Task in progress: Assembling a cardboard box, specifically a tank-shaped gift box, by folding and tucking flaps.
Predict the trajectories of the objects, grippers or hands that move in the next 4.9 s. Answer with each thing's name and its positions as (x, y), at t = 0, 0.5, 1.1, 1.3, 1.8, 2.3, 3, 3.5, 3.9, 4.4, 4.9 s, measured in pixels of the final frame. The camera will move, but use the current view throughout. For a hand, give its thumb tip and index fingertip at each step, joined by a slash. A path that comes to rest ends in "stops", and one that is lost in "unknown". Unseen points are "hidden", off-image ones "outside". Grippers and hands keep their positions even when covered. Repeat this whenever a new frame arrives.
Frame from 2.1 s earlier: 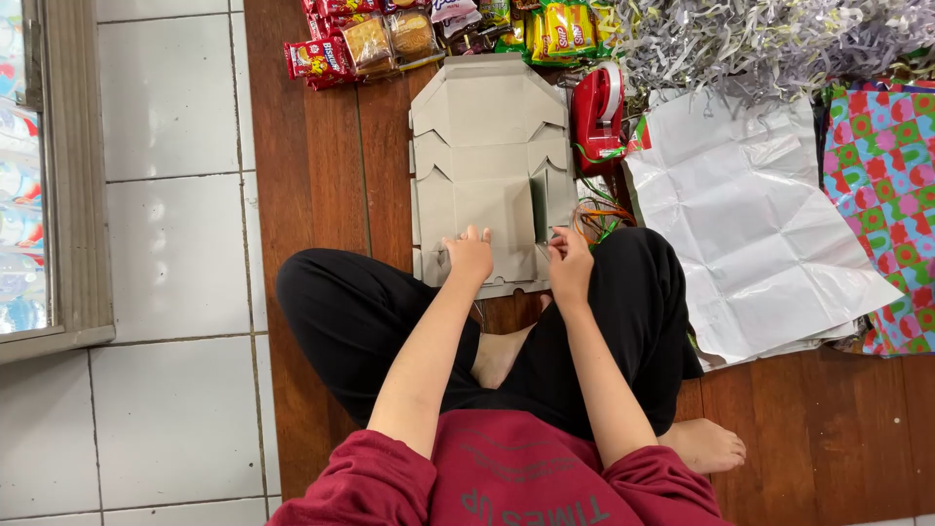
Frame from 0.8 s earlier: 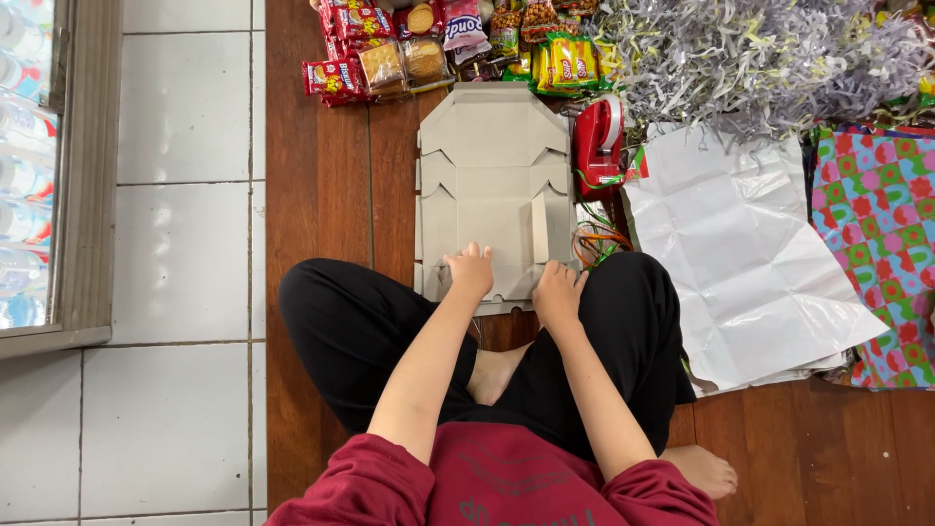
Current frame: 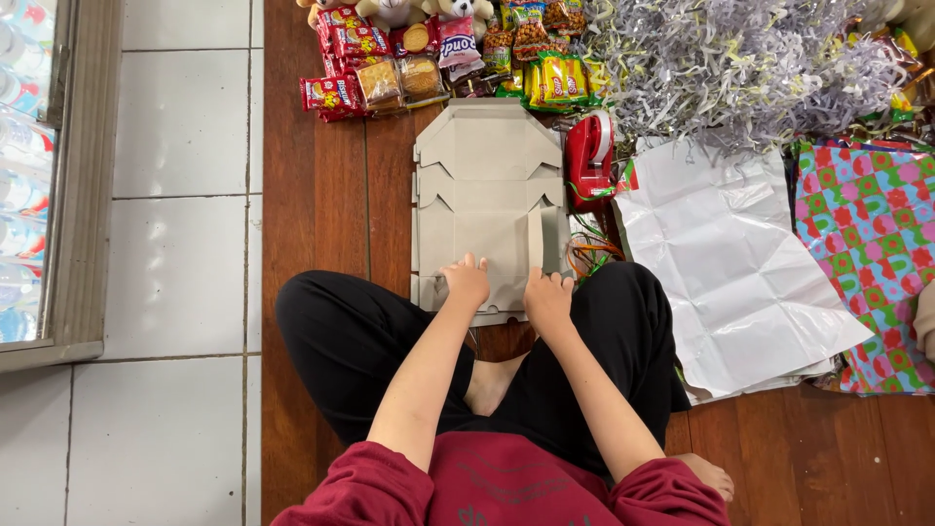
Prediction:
left hand: (475, 284)/(482, 261) (474, 283)/(482, 261) (473, 285)/(482, 261) (473, 286)/(483, 261) (491, 295)/(485, 264) (451, 281)/(436, 255) (453, 275)/(434, 255) (460, 268)/(441, 241) (497, 297)/(489, 266) (489, 305)/(489, 270) (460, 298)/(449, 264)
right hand: (538, 288)/(536, 288) (536, 301)/(540, 287) (524, 286)/(524, 261) (517, 293)/(514, 257) (491, 291)/(516, 260) (489, 293)/(517, 263) unknown

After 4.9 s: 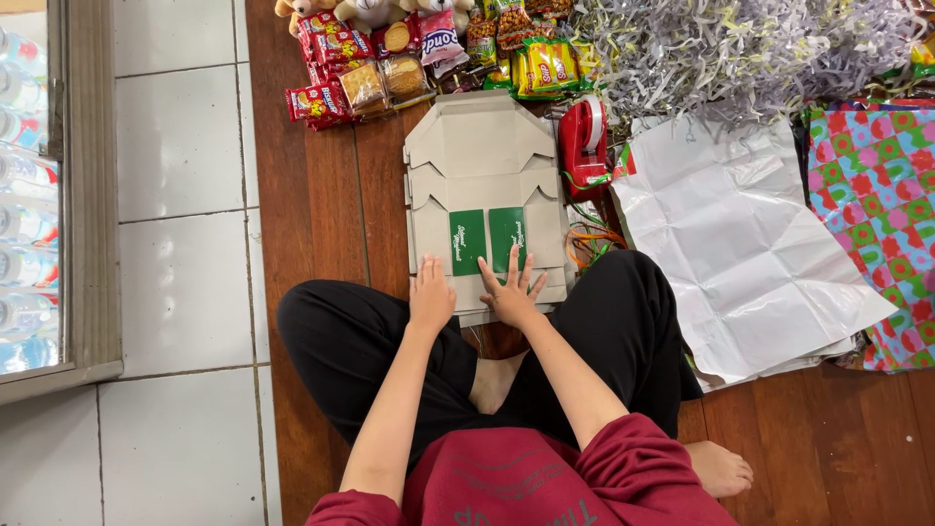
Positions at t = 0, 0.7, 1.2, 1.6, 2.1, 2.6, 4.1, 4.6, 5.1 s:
left hand: (449, 292)/(437, 259) (433, 288)/(432, 283) (452, 288)/(458, 280) (432, 283)/(431, 268) (459, 291)/(453, 279) (458, 292)/(462, 282) (463, 287)/(454, 283) (450, 275)/(446, 268) (448, 286)/(437, 264)
right hand: (483, 294)/(481, 259) (480, 294)/(480, 259) (479, 293)/(478, 258) (478, 291)/(479, 259) (478, 292)/(478, 258) (474, 284)/(479, 259) (474, 294)/(482, 252) (543, 248)/(537, 231) (513, 271)/(510, 249)

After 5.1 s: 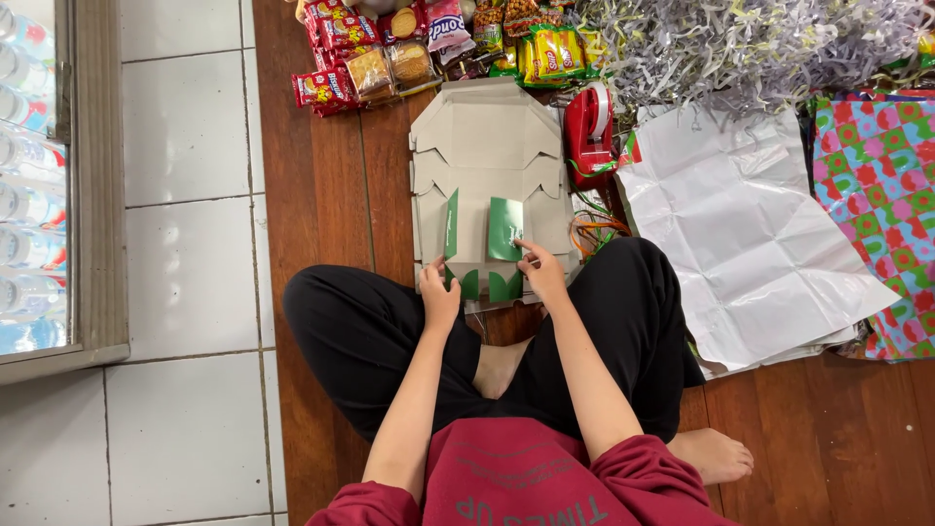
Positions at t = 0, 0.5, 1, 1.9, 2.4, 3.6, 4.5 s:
left hand: (454, 278)/(443, 256) (451, 276)/(456, 254) (450, 277)/(456, 255) (466, 285)/(458, 256) (468, 293)/(468, 266) (464, 284)/(464, 260) (470, 294)/(462, 263)
right hand: (519, 264)/(517, 242) (522, 267)/(513, 249) (519, 270)/(510, 250) (524, 262)/(540, 236) (519, 266)/(527, 241) (528, 259)/(524, 244) (518, 271)/(516, 248)

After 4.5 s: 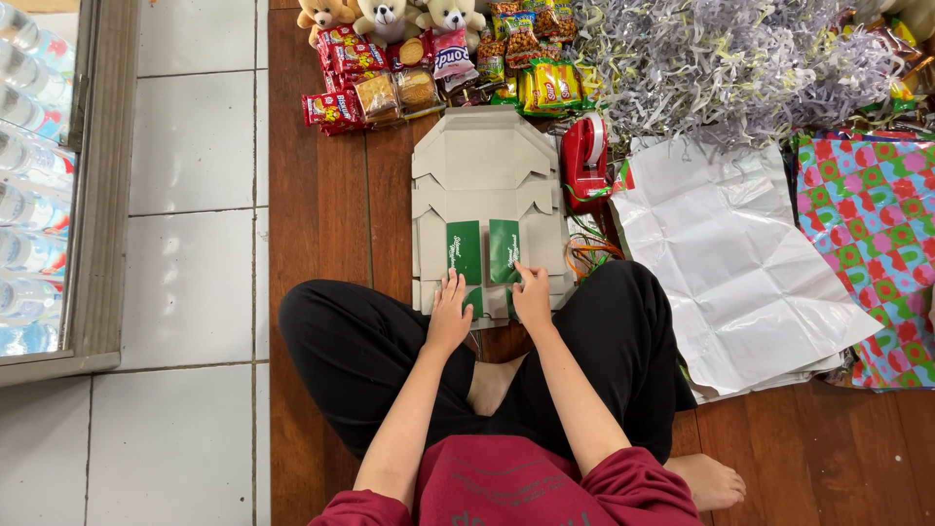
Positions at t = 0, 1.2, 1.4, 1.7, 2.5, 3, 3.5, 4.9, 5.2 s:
left hand: (468, 307)/(462, 277) (463, 303)/(461, 273) (461, 301)/(461, 273) (458, 299)/(459, 274) (446, 280)/(449, 266) (438, 265)/(433, 249) (462, 292)/(462, 269) (455, 277)/(462, 255) (459, 267)/(463, 258)
right hand: (516, 286)/(514, 264) (523, 285)/(516, 262) (524, 282)/(516, 262) (524, 281)/(517, 266) (532, 265)/(531, 255) (525, 287)/(525, 274) (523, 286)/(525, 278) (496, 256)/(509, 218) (492, 255)/(507, 218)

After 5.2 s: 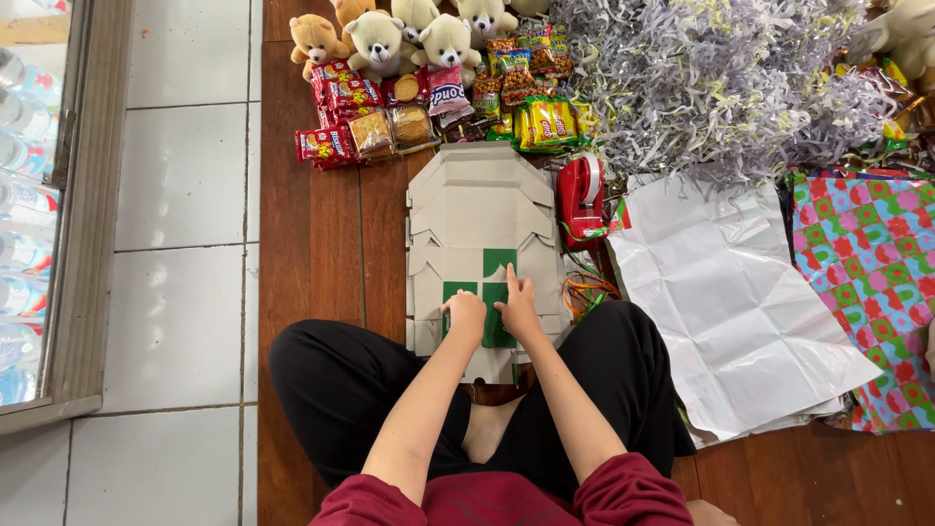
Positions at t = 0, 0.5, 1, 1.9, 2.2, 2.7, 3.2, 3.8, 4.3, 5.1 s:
left hand: (463, 314)/(466, 304) (465, 310)/(465, 302) (467, 311)/(467, 307) (466, 311)/(465, 305) (468, 308)/(466, 306) (475, 311)/(469, 307) (467, 309)/(467, 311) (447, 320)/(457, 297) (436, 284)/(423, 256) (484, 289)/(466, 259)
right hand: (497, 303)/(511, 266) (494, 305)/(514, 249) (494, 303)/(516, 250) (494, 303)/(516, 270) (494, 303)/(516, 275) (484, 317)/(514, 284) (479, 326)/(513, 283) (475, 328)/(518, 285) stops

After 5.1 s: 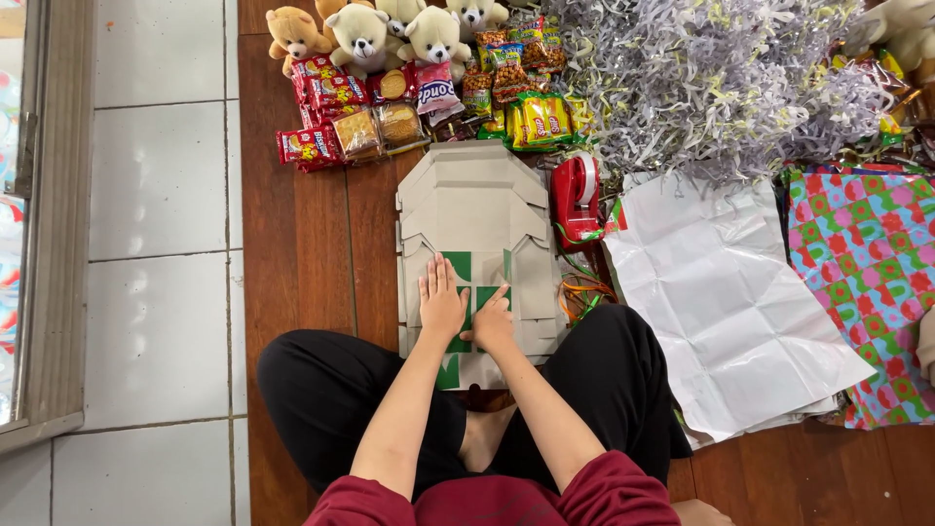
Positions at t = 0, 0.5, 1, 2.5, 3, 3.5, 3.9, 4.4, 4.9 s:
left hand: (467, 292)/(447, 261) (453, 283)/(441, 262) (425, 337)/(431, 331) (435, 326)/(429, 317) (439, 332)/(436, 320) (437, 325)/(435, 336) (450, 341)/(432, 316) (444, 341)/(434, 318) (450, 351)/(451, 337)
right hand: (461, 335)/(507, 289) (458, 335)/(504, 287) (509, 312)/(514, 305) (513, 326)/(520, 295) (512, 323)/(526, 292) (528, 308)/(531, 299) (514, 318)/(524, 298) (510, 332)/(517, 310) (506, 334)/(510, 310)

